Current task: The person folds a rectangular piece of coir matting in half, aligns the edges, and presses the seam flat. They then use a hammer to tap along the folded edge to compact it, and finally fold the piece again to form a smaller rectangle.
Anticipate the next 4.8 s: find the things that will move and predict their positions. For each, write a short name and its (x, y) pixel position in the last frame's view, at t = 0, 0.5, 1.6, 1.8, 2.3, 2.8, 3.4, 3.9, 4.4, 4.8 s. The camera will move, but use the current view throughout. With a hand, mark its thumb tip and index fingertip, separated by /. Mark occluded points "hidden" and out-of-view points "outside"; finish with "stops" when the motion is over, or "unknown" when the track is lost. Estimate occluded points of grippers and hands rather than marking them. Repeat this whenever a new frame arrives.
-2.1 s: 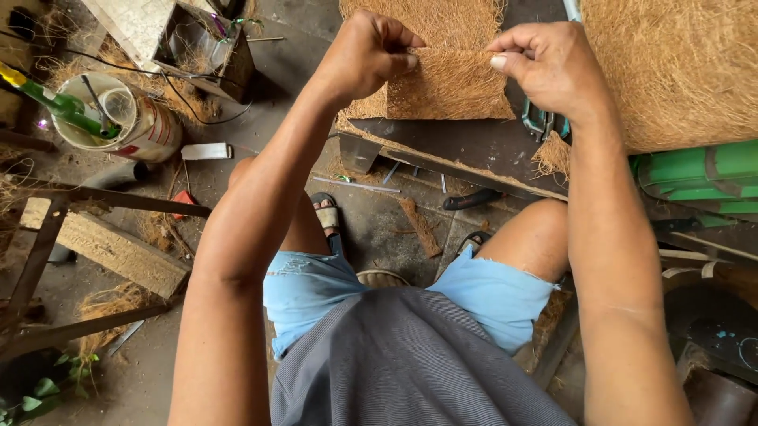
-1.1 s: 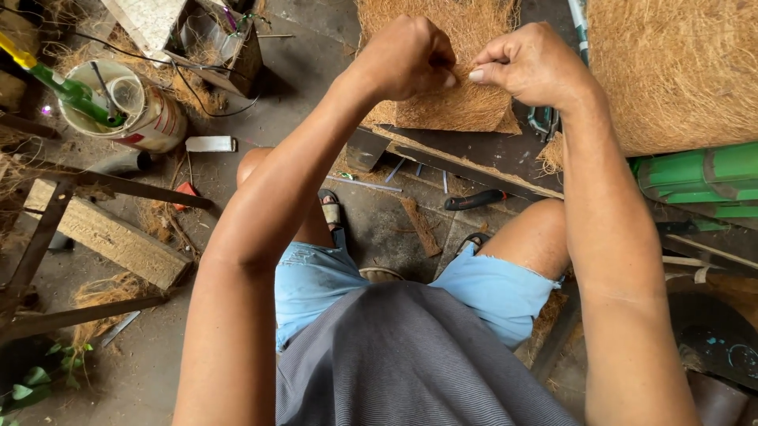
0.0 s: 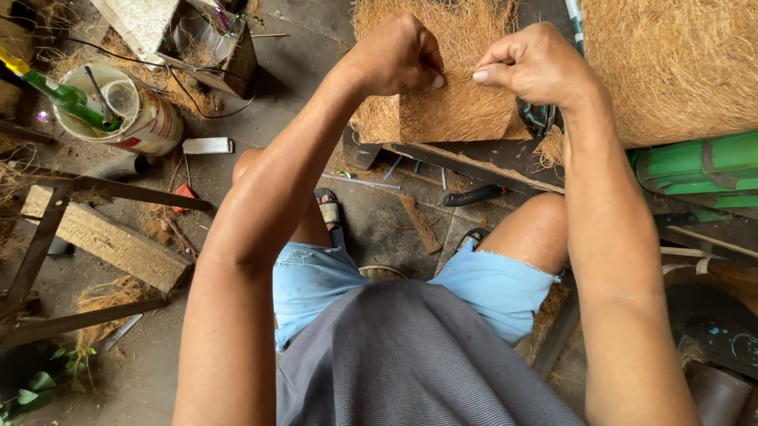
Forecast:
cut coir mat with a rectangular flap: (450, 65) (447, 67) (439, 43) (438, 39) (439, 42) (438, 62) (445, 79) (441, 72) (434, 82) (432, 81)
left hand: (442, 87)/(441, 79) (434, 82)/(436, 72) (411, 2)/outside (430, 134)/(424, 94) (415, 119)/(412, 94) (408, 86)/(420, 76) (405, 94)/(417, 89) (425, 110)/(401, 103) (401, 108)/(394, 110) (400, 110)/(397, 84)
right hand: (474, 81)/(474, 78) (461, 73)/(467, 74) (487, 22)/(476, 4) (465, 121)/(469, 92) (465, 131)/(470, 102) (453, 119)/(445, 88) (448, 132)/(447, 130) (447, 114)/(458, 117) (446, 111)/(448, 92) (443, 114)/(450, 94)

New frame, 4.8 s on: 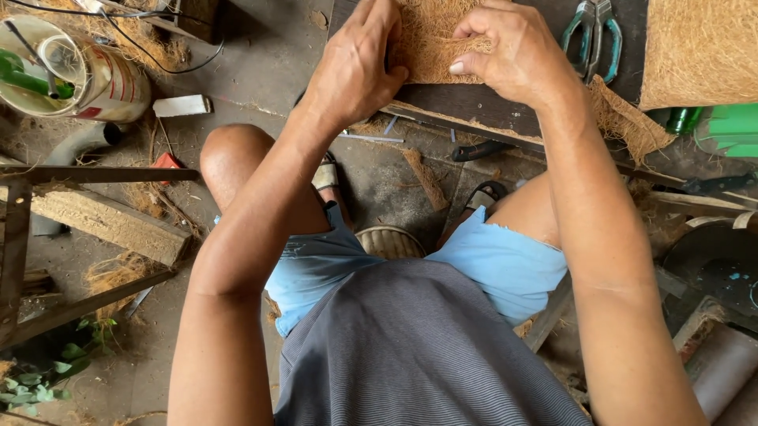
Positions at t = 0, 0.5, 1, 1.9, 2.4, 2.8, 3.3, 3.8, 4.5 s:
cut coir mat with a rectangular flap: (436, 26) (445, 32) (453, 38) (452, 21) outside outside outside outside outside
rubber mallet with black head: hidden hidden hidden hidden hidden hidden hidden outside (486, 18)
left hand: (394, 72)/(387, 39) (457, 141)/(450, 75) (453, 144)/(447, 77) (446, 147)/(448, 76) (437, 96)/(433, 48) outside outside (249, 8)/outside (257, 44)/(224, 8)
right hand: (452, 69)/(460, 41) (478, 42)/(479, 21) (495, 68)/(513, 27) (454, 104)/(480, 39) (516, 52)/outside outside unknown

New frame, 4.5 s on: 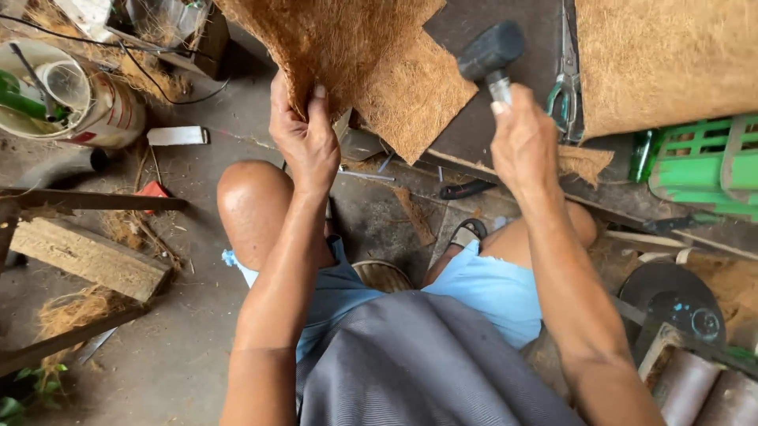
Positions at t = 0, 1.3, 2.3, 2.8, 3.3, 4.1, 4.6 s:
cut coir mat with a rectangular flap: (361, 47) (378, 69) (373, 57) (376, 58) (383, 60) (378, 68) (375, 64)
rubber mallet with black head: (500, 85) (468, 147) (520, 95) (529, 66) (507, 82) (484, 146) (495, 98)
left hand: (318, 92)/(296, 61) (327, 87)/(304, 62) (333, 90)/(311, 67) (335, 95)/(311, 70) (337, 92)/(315, 68) (337, 89)/(315, 64) (330, 89)/(314, 67)
right hand: (508, 115)/(505, 100) (487, 160)/(491, 140) (508, 126)/(509, 119) (515, 93)/(517, 85) (509, 111)/(509, 112) (502, 161)/(502, 136) (504, 114)/(508, 106)

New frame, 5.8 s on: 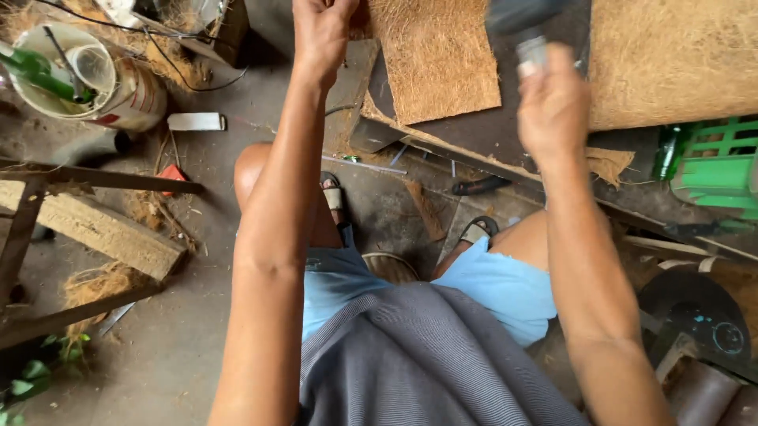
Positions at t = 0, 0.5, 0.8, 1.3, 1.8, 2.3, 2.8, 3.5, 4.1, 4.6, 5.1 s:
cut coir mat with a rectangular flap: (432, 35) (415, 11) (419, 14) (420, 50) (411, 67) (419, 74) (426, 73) (438, 79) (434, 87) (428, 88) (425, 87)
rubber mallet with black head: (532, 50) (562, 102) stops
left hand: outside/(335, 2) (344, 1)/outside (343, 2)/outside (393, 101)/(356, 90) (398, 130)/(367, 135) (401, 139)/(377, 156) (409, 146)/(384, 144) (417, 156)/(410, 123) (385, 145)/(409, 121) (407, 175)/(399, 161) (399, 143)/(394, 152)
right hand: (543, 61)/(536, 61) (538, 104)/(524, 48) (481, 111)/(476, 95) (459, 81)/(458, 67) (442, 94)/(444, 84) (488, 116)/(490, 90) (492, 124)/(500, 105) (487, 117)/(494, 94) (494, 118)/(500, 87) (452, 158)/(433, 133) (451, 156)/(428, 130)

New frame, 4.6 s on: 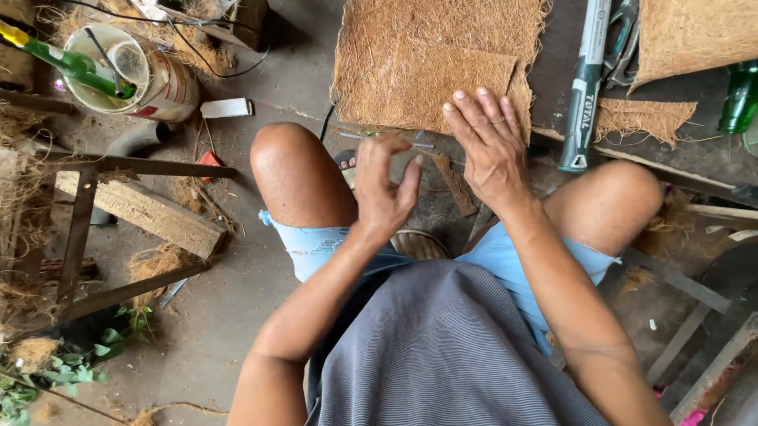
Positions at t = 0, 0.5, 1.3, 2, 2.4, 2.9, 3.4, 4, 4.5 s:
left hand: (418, 153)/(408, 139) (410, 119)/(407, 130) (422, 128)/(394, 147) (421, 126)/(395, 147) (422, 128)/(401, 146) (421, 125)/(400, 144) (434, 126)/(412, 137) (417, 125)/(414, 140) (434, 123)/(431, 140)
right hand: (467, 132)/(443, 105) (466, 129)/(438, 103) (464, 130)/(487, 73) (464, 117)/(493, 71) (463, 117)/(490, 67) (464, 114)/(487, 69) (468, 114)/(489, 69) (467, 112)/(488, 70) (480, 108)/(494, 67)

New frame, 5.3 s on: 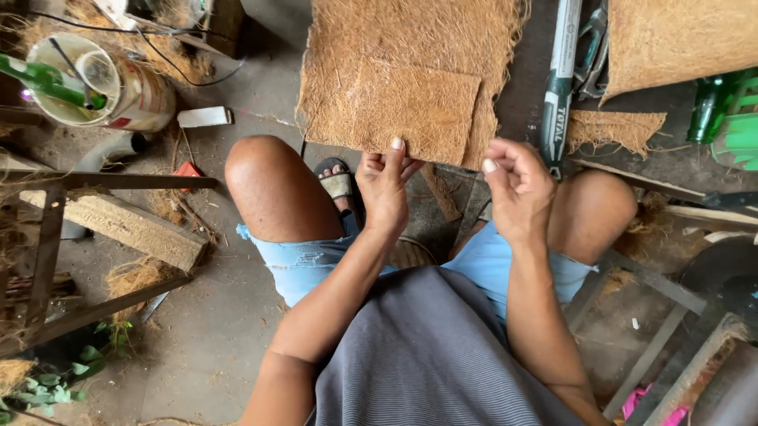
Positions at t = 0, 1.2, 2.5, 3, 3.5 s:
cut coir mat with a rectangular flap: (409, 71) (411, 73) (402, 102) (400, 79) (360, 68)
left hand: (398, 142)/(393, 150) (399, 154)/(381, 143) (328, 109)/(320, 91) (337, 95)/(316, 59) (298, 92)/(289, 65)
right hand: (491, 163)/(493, 144) (424, 156)/(447, 134) (468, 204)/(460, 196) (649, 160)/(657, 148) (601, 75)/(597, 58)

